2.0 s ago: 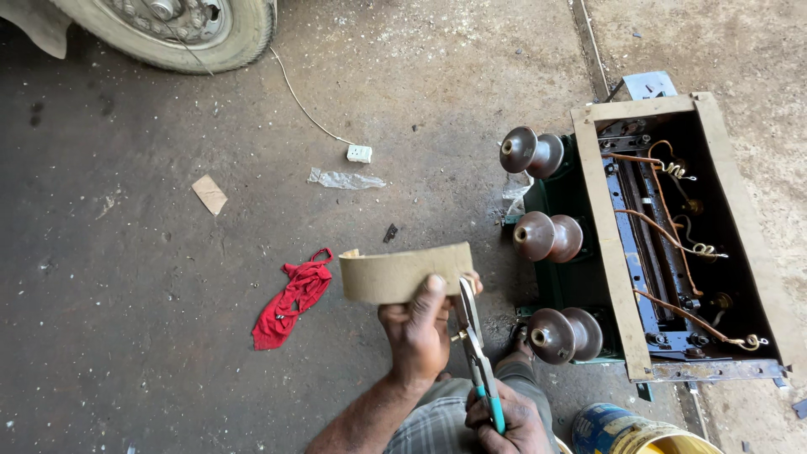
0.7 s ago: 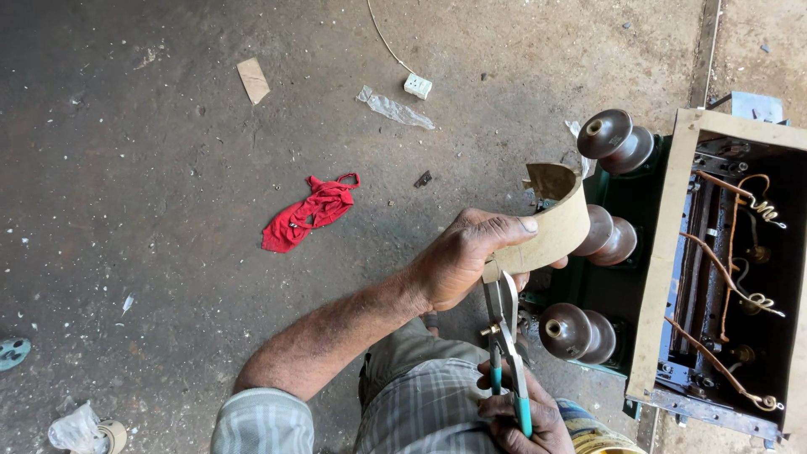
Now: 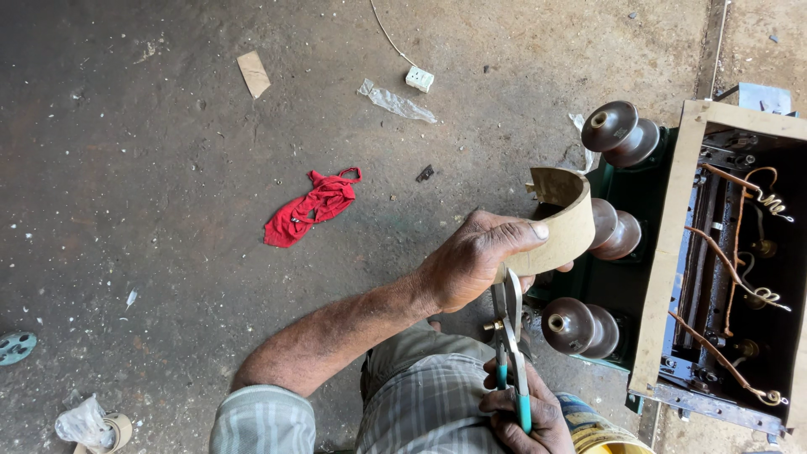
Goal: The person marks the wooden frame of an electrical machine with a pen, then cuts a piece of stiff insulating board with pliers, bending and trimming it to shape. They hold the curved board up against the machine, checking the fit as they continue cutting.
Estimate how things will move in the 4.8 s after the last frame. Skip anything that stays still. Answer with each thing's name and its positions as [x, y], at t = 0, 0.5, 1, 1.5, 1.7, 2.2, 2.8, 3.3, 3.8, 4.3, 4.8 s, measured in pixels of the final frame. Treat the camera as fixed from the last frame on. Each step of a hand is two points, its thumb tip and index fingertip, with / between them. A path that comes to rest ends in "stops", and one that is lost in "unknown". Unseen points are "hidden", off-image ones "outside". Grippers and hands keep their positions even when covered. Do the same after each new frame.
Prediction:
teal-handled tin snips: [509, 333] [509, 333] [504, 340] [495, 330] [496, 330] [546, 324] [589, 270] [563, 307] [692, 421] outside outside
tan insulating board strip: [567, 232] [571, 238] [596, 249] [589, 248] [589, 248] [540, 185] [540, 271] [504, 258] [583, 397] [618, 445] [658, 415]
left hand: [538, 228]/[562, 259] [541, 240]/[564, 266] [549, 258]/[571, 279] [538, 240]/[569, 271] [540, 238]/[569, 271] [498, 197]/[547, 200] [551, 279]/[563, 258] [509, 252]/[534, 235] [598, 413]/[590, 402] [568, 409]/[561, 404] [608, 397]/[603, 382]
right hand: [496, 420]/[484, 405] [495, 420]/[483, 405] [498, 413]/[486, 403] [497, 402]/[486, 393] [497, 406]/[487, 396] [503, 378]/[497, 359] [529, 342]/[532, 319] [516, 370]/[518, 341] [591, 418]/[591, 397] outside [696, 437]/[694, 439]

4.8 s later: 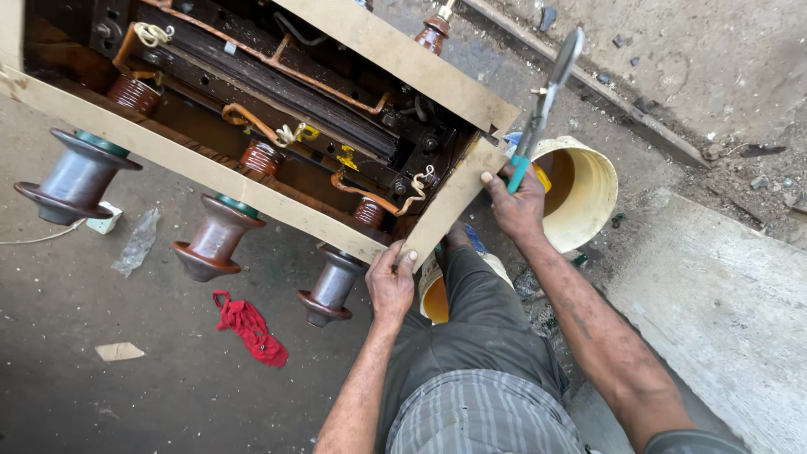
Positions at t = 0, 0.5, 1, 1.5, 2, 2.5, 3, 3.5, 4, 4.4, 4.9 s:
teal-handled tin snips: [545, 103] [536, 102] [601, 86] [539, 64] [547, 49] [542, 40] [542, 40] [535, 48] [528, 55] [605, 72] [578, 217]
tan insulating board strip: [451, 202] [450, 188] [448, 187] [444, 191] [439, 196] [438, 197] [440, 197] [436, 194] [435, 202] [440, 199] [435, 205]
left hand: [413, 255]/[402, 243] [416, 250]/[405, 239] [419, 248]/[408, 236] [424, 250]/[409, 236] [411, 258]/[381, 262] [415, 240]/[411, 242] [419, 241]/[413, 250] [436, 226]/[380, 256] [427, 232]/[400, 241] [421, 238]/[413, 238] [386, 285]/[381, 270]
right hand: [484, 176]/[492, 169] [479, 166]/[491, 171] [501, 142]/[530, 155] [497, 126]/[520, 139] [506, 114]/[529, 124] [502, 109]/[523, 123] [505, 110]/[525, 125] [499, 114]/[524, 127] [492, 114]/[517, 136] [551, 116]/[552, 131] [536, 232]/[543, 228]

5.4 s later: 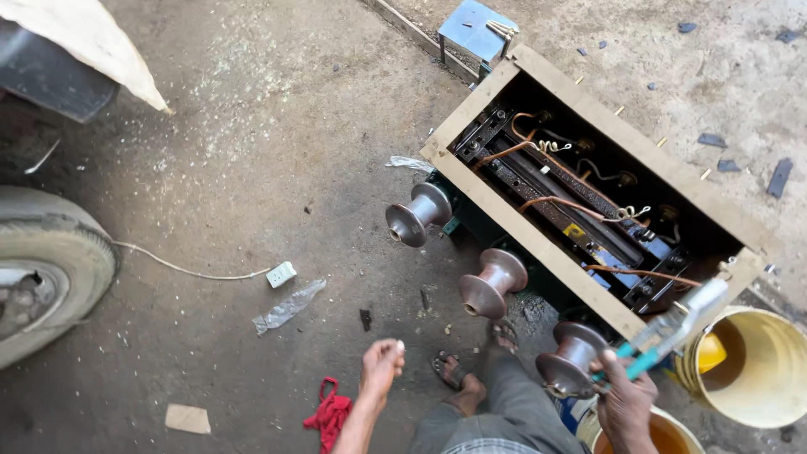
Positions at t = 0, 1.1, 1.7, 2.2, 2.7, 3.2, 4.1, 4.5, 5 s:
teal-handled tin snips: [668, 330] [503, 304] [438, 321] [488, 291] [449, 212] [351, 108] [320, 110] [323, 122] [323, 127]
tan insulating board strip: [473, 105] [481, 95] [474, 103] [411, 64] outside outside outside outside outside
left hand: [403, 340]/[402, 339] [482, 138]/[469, 117] [478, 138]/[472, 139] [420, 97]/[419, 99] outside outside/[337, 13] [313, 16]/[319, 41] [309, 19]/[313, 41] [301, 11]/[309, 36]
right hand: [613, 358]/[612, 356] [443, 303]/[456, 301] [392, 302]/[402, 305] [434, 287]/[444, 286] [385, 227]/[399, 220] [308, 152]/[310, 142] [257, 133]/[262, 128] [267, 145]/[267, 134] [273, 150]/[272, 142]

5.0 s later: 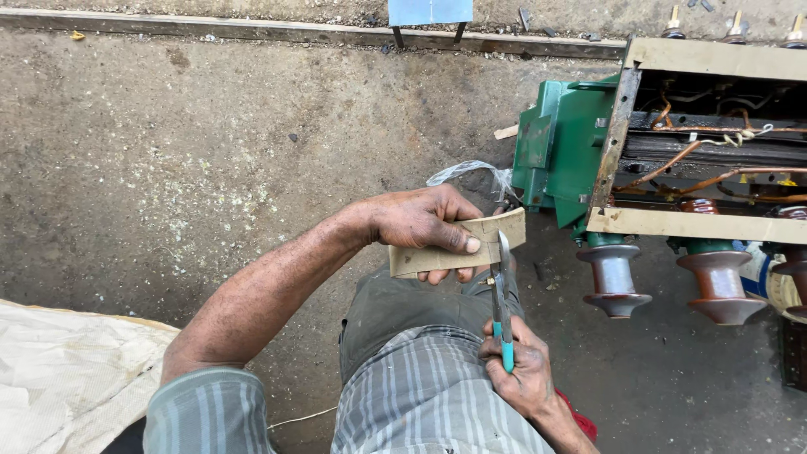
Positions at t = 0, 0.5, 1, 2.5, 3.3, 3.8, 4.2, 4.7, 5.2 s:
teal-handled tin snips: [502, 290] [506, 284] [507, 270] [502, 291] [482, 274] [469, 273] [465, 276] [459, 258] [504, 266]
tan insulating board strip: [456, 246] [456, 261] [441, 267] [430, 177] [414, 201] [413, 189] [423, 177] [395, 172] [391, 150]
left hand: [477, 246]/[490, 255] [479, 260]/[494, 267] [466, 272]/[470, 276] [383, 164]/[463, 141] [452, 250]/[465, 229] [464, 247]/[460, 241] [471, 249]/[465, 245] [435, 225]/[446, 217] [357, 139]/[437, 128]
right hand: [491, 359]/[482, 353] [493, 356]/[481, 348] [495, 341]/[485, 329] [513, 378]/[490, 355] [512, 388]/[484, 376] [497, 304]/[507, 272] [477, 270]/[491, 264] [504, 339]/[486, 302] [504, 358]/[490, 314]

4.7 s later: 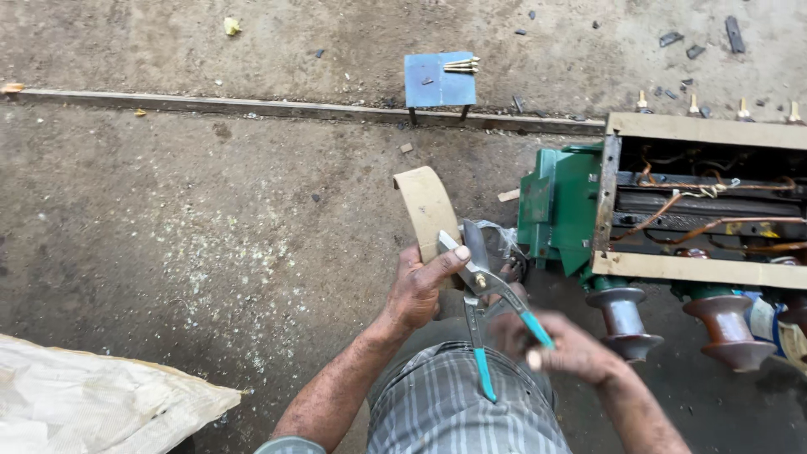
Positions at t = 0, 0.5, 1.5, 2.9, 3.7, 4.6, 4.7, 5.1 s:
teal-handled tin snips: [483, 284] [520, 301] [507, 324] [489, 323] [501, 314] [497, 318] stops
tan insulating board strip: [429, 209] [428, 189] [451, 211] [445, 211] [442, 197] [443, 201] stops
left hand: [463, 252]/[470, 248] [402, 179]/[464, 173] [418, 195]/[498, 205] [432, 207]/[490, 217] [416, 215]/[488, 183] [448, 221]/[503, 199] [451, 223]/[504, 204] [438, 214]/[493, 191]
right hand: [528, 358]/[508, 328] [527, 390]/[509, 348] [529, 411]/[504, 372] [503, 387]/[497, 385] [507, 397]/[493, 375] [504, 398]/[486, 369] [509, 396]/[495, 383] [501, 384]/[492, 371]

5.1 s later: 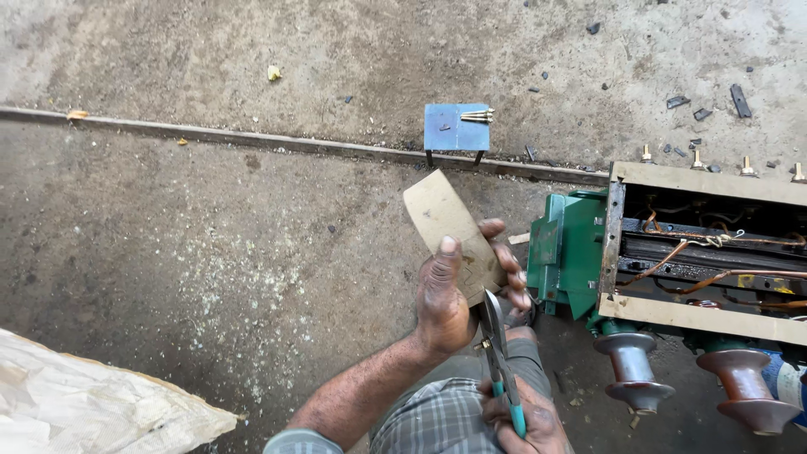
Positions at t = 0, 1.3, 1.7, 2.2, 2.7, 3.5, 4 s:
teal-handled tin snips: [496, 351] [519, 338] [518, 335] [516, 340] [513, 329] [475, 342] [493, 341]
tan insulating board strip: [450, 232] [443, 265] [442, 265] [444, 272] [464, 248] [487, 220] [510, 242]
left hand: [444, 240]/[496, 224] [498, 271]/[518, 270] [498, 276]/[518, 266] [504, 285]/[521, 279] [502, 258]/[510, 258] [456, 217]/[494, 224] [478, 232]/[521, 238]
right hand: [502, 423]/[493, 408] [506, 428]/[491, 411] [501, 426]/[485, 395] [503, 416]/[490, 389] [501, 412]/[492, 402] [507, 413]/[492, 396] [510, 430]/[491, 395]

